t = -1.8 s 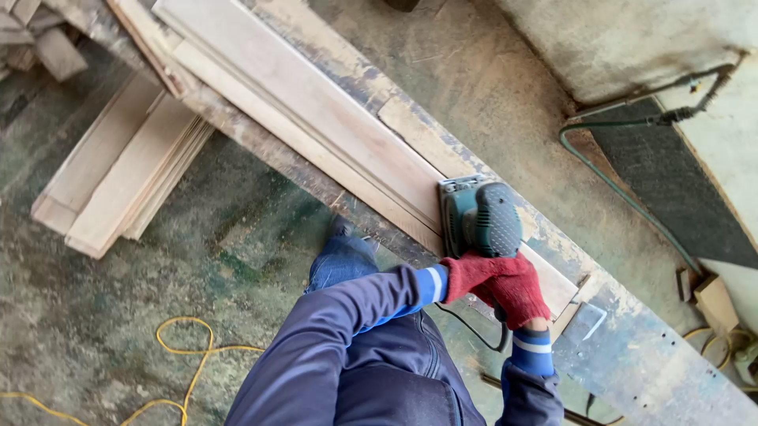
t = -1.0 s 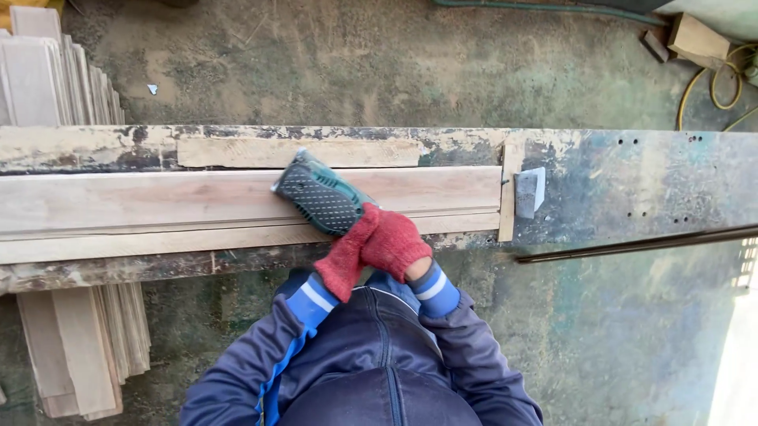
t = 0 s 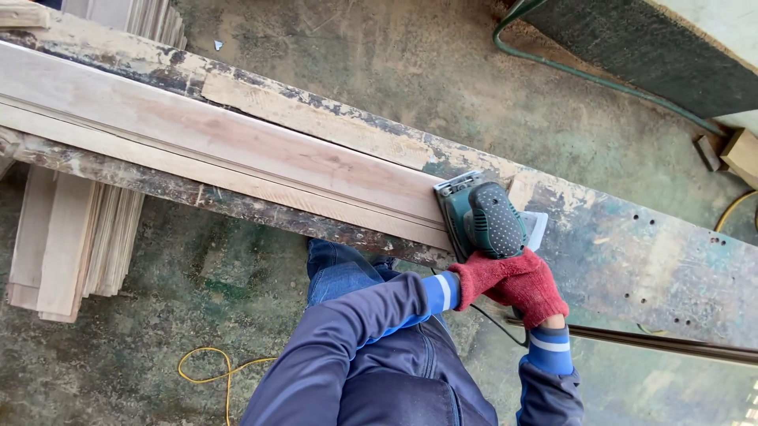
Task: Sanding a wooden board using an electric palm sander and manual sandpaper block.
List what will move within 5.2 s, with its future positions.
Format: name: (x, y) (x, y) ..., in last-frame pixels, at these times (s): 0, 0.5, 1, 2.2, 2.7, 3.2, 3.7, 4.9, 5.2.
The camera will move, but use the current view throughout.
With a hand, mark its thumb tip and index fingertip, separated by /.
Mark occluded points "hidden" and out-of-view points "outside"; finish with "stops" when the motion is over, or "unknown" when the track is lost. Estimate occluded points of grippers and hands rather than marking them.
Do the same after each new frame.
teal electric palm sander: (482, 220) (372, 192) (270, 195) (463, 192) (376, 188) (442, 198) (449, 203) (497, 222) (441, 217)
left hand: (528, 262)/(520, 258) (430, 221)/(443, 214) (322, 208)/(330, 210) (524, 195)/(515, 217) (438, 183)/(428, 181) (487, 206)/(503, 229) (499, 238)/(500, 234) (543, 268)/(529, 264) (474, 264)/(476, 257)
right hand: (488, 266)/(500, 256) (389, 235)/(399, 209) (299, 223)/(308, 209) (500, 239)/(502, 217) (408, 203)/(395, 194) (463, 223)/(472, 225) (470, 254)/(482, 228) (490, 267)/(504, 260) (460, 257)/(462, 249)

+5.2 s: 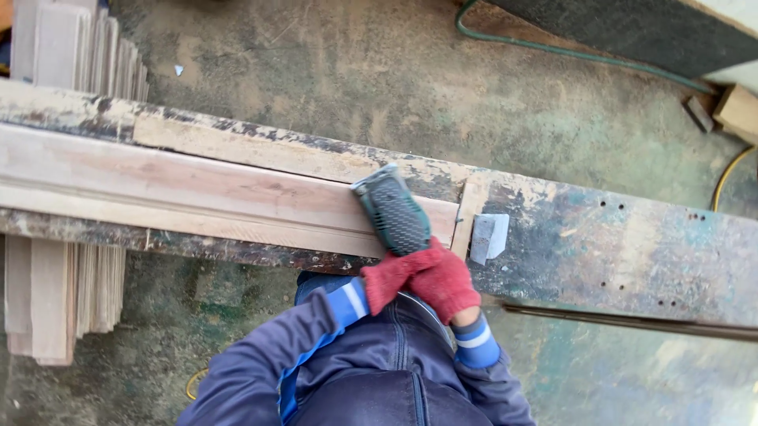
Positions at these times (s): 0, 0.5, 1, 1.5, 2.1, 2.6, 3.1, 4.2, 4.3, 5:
teal electric palm sander: (393, 213) (441, 214) (443, 219) (312, 221) (312, 210) (398, 206) (407, 206) (146, 187) (115, 181) (252, 197)
left hand: (433, 258)/(439, 249) (478, 264)/(481, 248) (489, 259)/(489, 260) (368, 232)/(380, 232) (363, 219)/(376, 217) (461, 220)/(463, 225) (448, 249)/(467, 248) (190, 182)/(228, 182) (152, 176)/(196, 179) (306, 208)/(328, 238)
right hand: (413, 254)/(421, 243) (447, 262)/(461, 248) (460, 264)/(469, 253) (354, 242)/(353, 224) (350, 234)/(351, 215) (438, 233)/(439, 223) (442, 255)/(447, 236) (153, 237)/(180, 228) (118, 212)/(169, 200) (261, 258)/(284, 264)

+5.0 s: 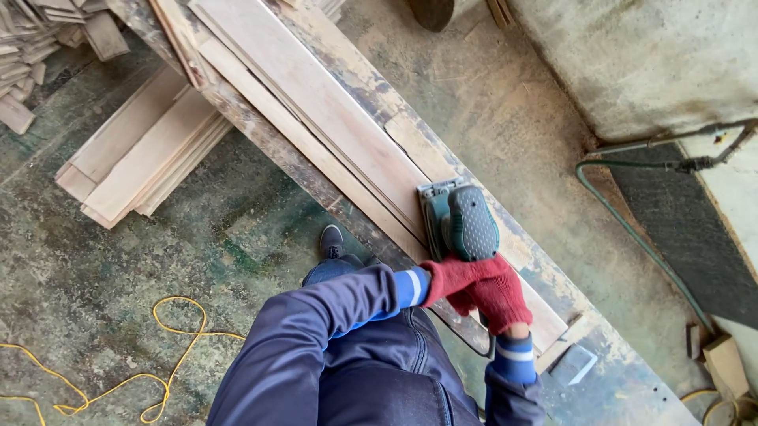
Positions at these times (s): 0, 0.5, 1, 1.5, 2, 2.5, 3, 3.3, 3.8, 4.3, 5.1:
teal electric palm sander: (461, 221) (528, 274) (490, 241) (383, 172) (285, 116) (320, 139) (421, 215) (455, 264) (502, 304) (529, 323) (433, 251)
left hand: (510, 263)/(487, 288) (563, 334)/(541, 342) (525, 294)/(515, 302) (412, 202)/(404, 234) (309, 131)/(317, 155) (348, 166)/(354, 179) (466, 249)/(449, 253) (517, 308)/(491, 293) (566, 350)/(529, 334) (598, 390)/(584, 393) (489, 286)/(463, 282)
right hand: (450, 277)/(459, 292) (519, 327)/(523, 326) (490, 305)/(496, 298) (368, 224)/(383, 204) (286, 140)/(301, 156) (334, 169)/(339, 179) (444, 252)/(436, 251) (490, 308)/(485, 295) (528, 356)/(531, 334) (545, 382)/(553, 364) (452, 306)/(458, 290)

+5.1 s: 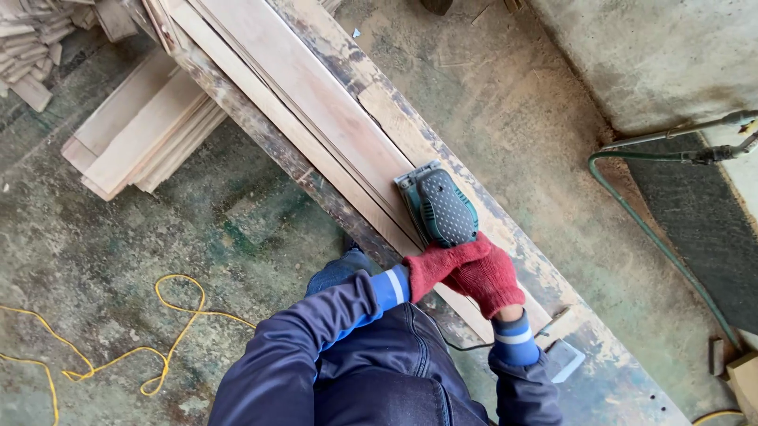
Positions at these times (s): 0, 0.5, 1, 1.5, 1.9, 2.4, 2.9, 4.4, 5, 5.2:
teal electric palm sander: (438, 207) (423, 204) (577, 376) outside outside (629, 404) stops
long pale wooden board: (359, 151) (359, 151) (359, 151) (359, 151) (359, 151) (359, 151) (359, 151) (344, 169) (315, 157) (287, 151)
light blue sandpaper block: (563, 360) (563, 360) (563, 360) (563, 360) (563, 360) (578, 368) (471, 234) (327, 147) (262, 86) (306, 139)
left hand: (493, 239)/(470, 243) (475, 245)/(465, 247) outside/(557, 421) (485, 355)/(482, 349) (475, 361)/(474, 350) (469, 329)/(463, 317) (248, 237)/(255, 229) outside outside outside
right hand: (452, 256)/(461, 244) (465, 257)/(458, 256) outside outside outside (575, 368)/(591, 375) (467, 245)/(471, 241) (311, 143)/(340, 142) (232, 87)/(263, 70) (264, 122)/(309, 128)

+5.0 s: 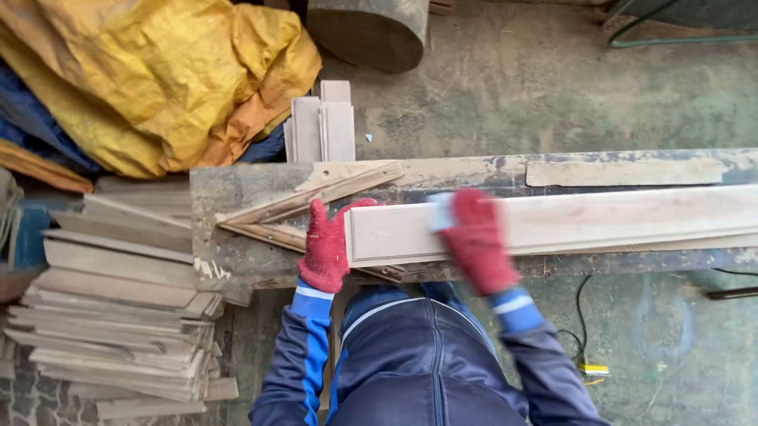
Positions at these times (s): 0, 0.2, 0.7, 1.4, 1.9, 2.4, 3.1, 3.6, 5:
long pale wooden board: (566, 221) (549, 237) (550, 238) (550, 234) (546, 221) (532, 214) (555, 190) (568, 198) (564, 197)
light blue sandpaper block: (445, 213) (523, 217) (456, 230) (403, 247) (488, 214) (547, 198) (485, 195) (471, 207) (488, 205)
left hand: (311, 200)/(367, 195) (308, 206)/(366, 202) (297, 215)/(359, 210) (306, 198)/(358, 197) (309, 195)/(344, 200) (343, 219)/(327, 214) (446, 182)/(435, 162) stops
right hand: (439, 233)/(452, 201) (493, 234)/(519, 208) (440, 251)/(452, 215) (404, 272)/(414, 225) (469, 230)/(494, 205) (523, 201)/(551, 187) (484, 203)/(508, 170) (487, 219)/(499, 183) (486, 217)/(505, 182)

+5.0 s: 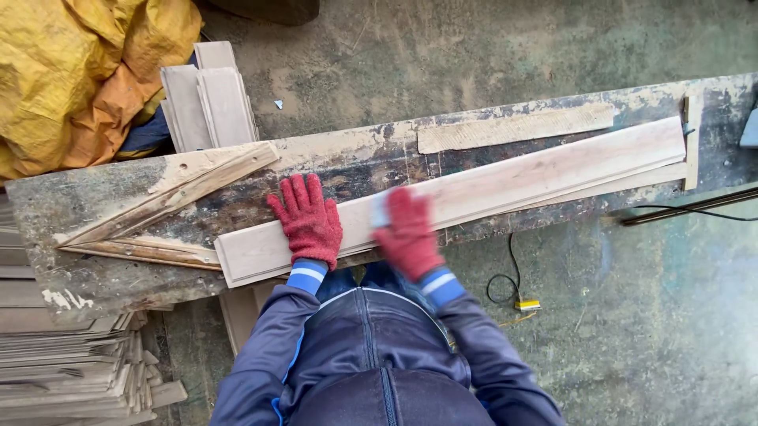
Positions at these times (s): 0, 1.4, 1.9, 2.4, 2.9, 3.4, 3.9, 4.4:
long pale wooden board: (456, 199) (451, 210) (431, 222) (414, 226) (407, 231) (427, 222) (450, 210) (445, 213)
light blue sandpaper block: (384, 211) (391, 210) (345, 223) (295, 236) (263, 239) (262, 243) (396, 212) (436, 201)
left hand: (331, 202)/(311, 176) (250, 234)/(223, 219) (251, 241)/(216, 226) (231, 251)/(203, 234) (225, 250)/(200, 232) (234, 245)/(204, 226) (251, 234)/(213, 222) (225, 234)/(204, 217)
right hand: (374, 231)/(393, 191) (372, 231)/(384, 197) (339, 248)/(344, 211) (290, 264)/(300, 218) (258, 265)/(264, 224) (268, 269)/(270, 228) (386, 225)/(401, 192) (428, 218)/(442, 190)

